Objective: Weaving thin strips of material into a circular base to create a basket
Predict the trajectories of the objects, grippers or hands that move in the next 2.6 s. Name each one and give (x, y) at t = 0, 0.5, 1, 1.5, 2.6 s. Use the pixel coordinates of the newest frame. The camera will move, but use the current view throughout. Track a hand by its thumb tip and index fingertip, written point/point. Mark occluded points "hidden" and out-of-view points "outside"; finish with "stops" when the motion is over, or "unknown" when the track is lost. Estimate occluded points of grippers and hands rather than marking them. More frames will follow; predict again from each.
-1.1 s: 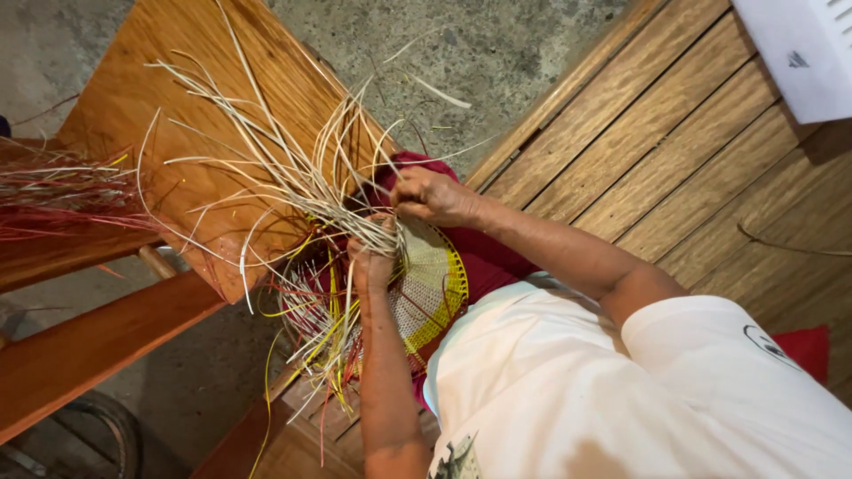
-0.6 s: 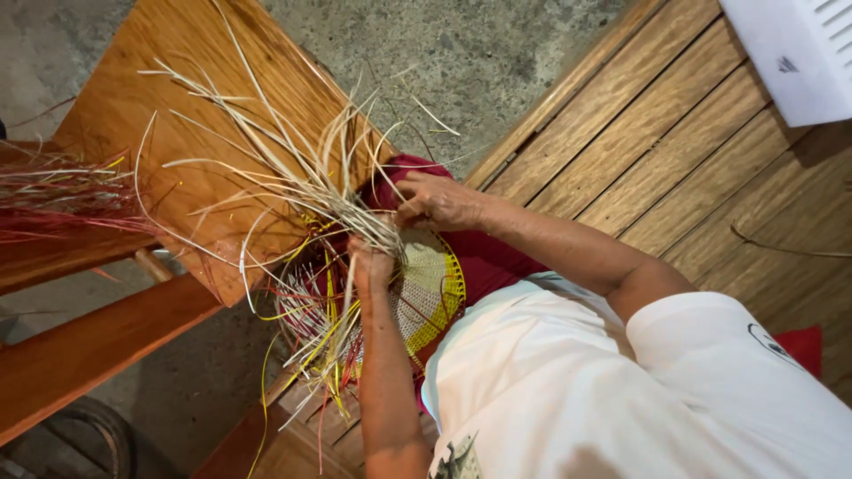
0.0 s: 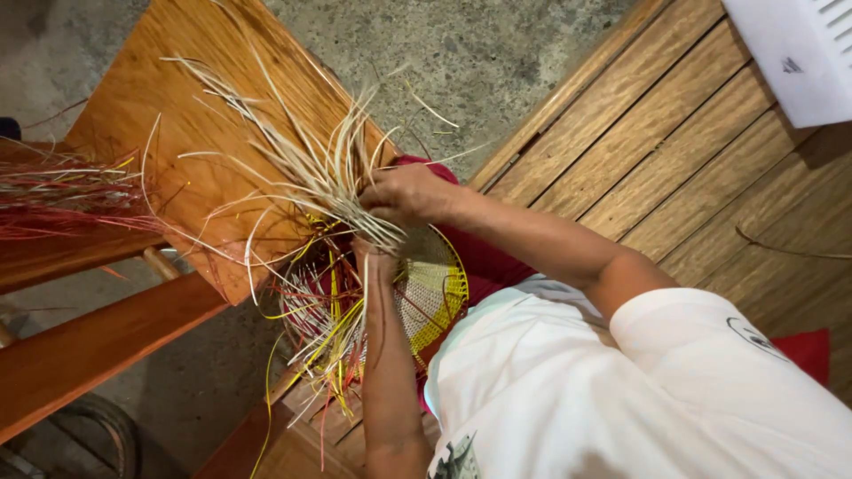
left hand: (396, 228)/(383, 228) (391, 224)/(384, 226) (393, 222)/(400, 223) (399, 232)/(390, 234) (406, 212)/(405, 212)
right hand: (374, 217)/(374, 209) (393, 221)/(389, 216) (407, 220)/(397, 224) (366, 214)/(371, 206) (378, 250)/(371, 251)

